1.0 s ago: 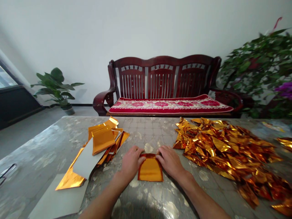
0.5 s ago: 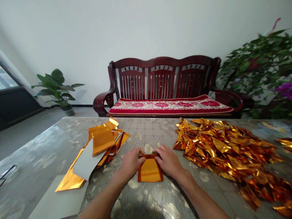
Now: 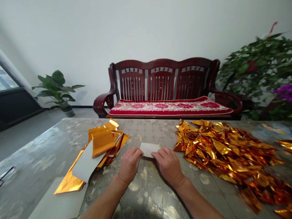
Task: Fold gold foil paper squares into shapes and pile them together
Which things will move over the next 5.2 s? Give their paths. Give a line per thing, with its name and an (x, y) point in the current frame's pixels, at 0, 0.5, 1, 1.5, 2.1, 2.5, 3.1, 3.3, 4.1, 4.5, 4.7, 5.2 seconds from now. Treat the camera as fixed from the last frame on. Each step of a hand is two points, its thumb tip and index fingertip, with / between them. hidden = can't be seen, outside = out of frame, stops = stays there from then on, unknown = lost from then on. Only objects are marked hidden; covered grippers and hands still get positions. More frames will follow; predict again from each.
gold foil paper square: (149, 150) (149, 152) (150, 152) (149, 152) (149, 151) (149, 153) (150, 160) (152, 163) (151, 166) (150, 167) (150, 167) (151, 164)
left hand: (141, 153)/(143, 156) (144, 158)/(143, 161) (142, 154)/(139, 157) (143, 154)/(138, 155) (144, 163)/(147, 159) (142, 167)/(147, 160) (144, 163)/(146, 152) (145, 164)/(148, 155) (148, 166)/(146, 163) (145, 161)/(146, 163) (145, 161)/(146, 162) (148, 169)/(154, 171)
right hand: (155, 155)/(153, 155) (154, 158)/(156, 162) (155, 156)/(156, 158) (155, 157)/(155, 156) (152, 162)/(149, 160) (158, 161)/(156, 162) (156, 168)/(151, 172) (160, 161)/(150, 159) (158, 164)/(151, 164) (158, 163)/(149, 159) (157, 162)/(150, 160) (158, 163)/(154, 163)

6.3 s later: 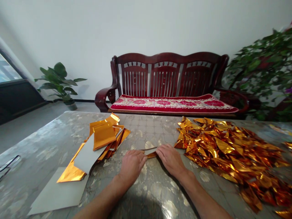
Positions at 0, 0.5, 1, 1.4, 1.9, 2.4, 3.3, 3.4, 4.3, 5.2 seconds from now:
left hand: (146, 156)/(146, 159) (143, 154)/(140, 157) (142, 154)/(140, 156) (141, 155)/(140, 153) (146, 162)/(148, 159) (139, 164)/(143, 156) (145, 160)/(145, 159) (145, 160)/(145, 159) (143, 155)/(146, 155) (142, 153)/(144, 155)
right hand: (157, 150)/(158, 156) (157, 149)/(157, 153) (156, 150)/(156, 152) (155, 150)/(156, 151) (153, 152)/(153, 153) (158, 150)/(160, 149) (153, 154)/(153, 157) (153, 153)/(154, 156) (151, 153)/(152, 154) (151, 150)/(152, 153)

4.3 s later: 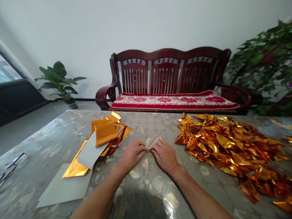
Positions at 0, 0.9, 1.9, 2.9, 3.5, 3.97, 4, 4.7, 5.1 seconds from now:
left hand: (144, 151)/(148, 151) (143, 149)/(145, 150) (145, 153)/(147, 155) (146, 151)/(145, 153) (146, 150)/(144, 152) (147, 151)/(148, 149) (147, 151)/(149, 149) (150, 156)/(152, 155) (153, 155)/(152, 156)
right hand: (152, 149)/(153, 150) (152, 146)/(153, 149) (151, 148)/(153, 152) (152, 148)/(154, 151) (152, 148)/(154, 150) (153, 148)/(155, 148) (153, 148)/(155, 148) (157, 144)/(157, 147) (159, 145)/(158, 144)

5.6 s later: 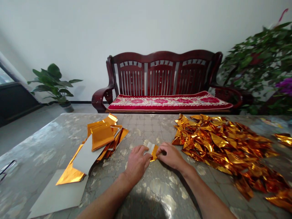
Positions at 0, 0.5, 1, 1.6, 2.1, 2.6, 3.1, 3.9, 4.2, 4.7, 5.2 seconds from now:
gold foil paper square: (152, 151) (153, 152) (152, 152) (152, 155) (154, 158) (156, 160) (155, 163) stops
left hand: (149, 157)/(152, 157) (150, 158)/(151, 159) (151, 159)/(151, 161) (154, 162)/(155, 161) (154, 165)/(156, 162) (154, 165)/(155, 161) (155, 165)/(155, 161) (154, 166)/(154, 160) (155, 167)/(154, 158) (154, 167)/(154, 159) (153, 166)/(154, 162)
right hand: (160, 155)/(158, 156) (160, 156)/(159, 158) (159, 154)/(158, 152) (156, 149)/(157, 150) (157, 150)/(158, 151) (157, 151)/(158, 153) (158, 152)/(157, 153) (158, 154)/(156, 158) (159, 157)/(158, 161) (162, 158)/(157, 163) (162, 160)/(157, 164)

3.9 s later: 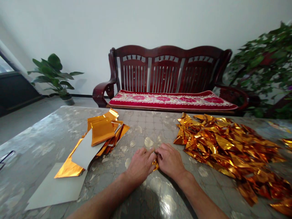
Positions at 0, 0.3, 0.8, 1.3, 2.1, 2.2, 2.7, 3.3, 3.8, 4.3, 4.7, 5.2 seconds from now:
gold foil paper square: (156, 162) (156, 161) (157, 162) (156, 161) (153, 155) (153, 154) (151, 154) (150, 154) (151, 153) (152, 152) (152, 152) (155, 156)
left hand: (155, 165)/(154, 158) (155, 165)/(155, 156) (154, 166)/(154, 157) (154, 164)/(155, 160) (150, 165)/(153, 162) (150, 167)/(155, 162) (151, 169)/(158, 161) (152, 169)/(158, 162) (153, 168)/(158, 162) (152, 168)/(158, 162) (153, 166)/(158, 160) (148, 157)/(150, 157)
right hand: (159, 153)/(157, 157) (160, 156)/(158, 160) (163, 158)/(157, 161) (163, 159)/(158, 163) (159, 156)/(154, 157) (159, 156)/(153, 156) (160, 157)/(157, 158) (159, 155)/(157, 156) (159, 151)/(157, 152) (166, 148)/(164, 146) (161, 153)/(159, 152) (160, 156)/(157, 145)

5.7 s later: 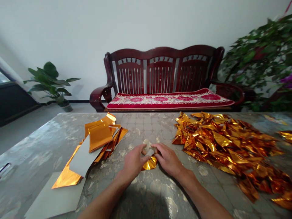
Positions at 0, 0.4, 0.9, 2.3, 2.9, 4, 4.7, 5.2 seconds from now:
gold foil paper square: (150, 161) (151, 163) (150, 161) (149, 165) (150, 167) stops
left hand: (148, 155)/(146, 145) (148, 157)/(146, 156) (149, 153)/(147, 145) (147, 151)/(147, 154) (148, 151)/(146, 158) (148, 155)/(150, 156) (147, 153)/(148, 153) (147, 153)/(147, 154)
right hand: (157, 154)/(151, 147) (158, 154)/(152, 144) (156, 151)/(154, 151) (153, 151)/(151, 155) (155, 154)/(151, 156) (159, 158)/(154, 158) stops

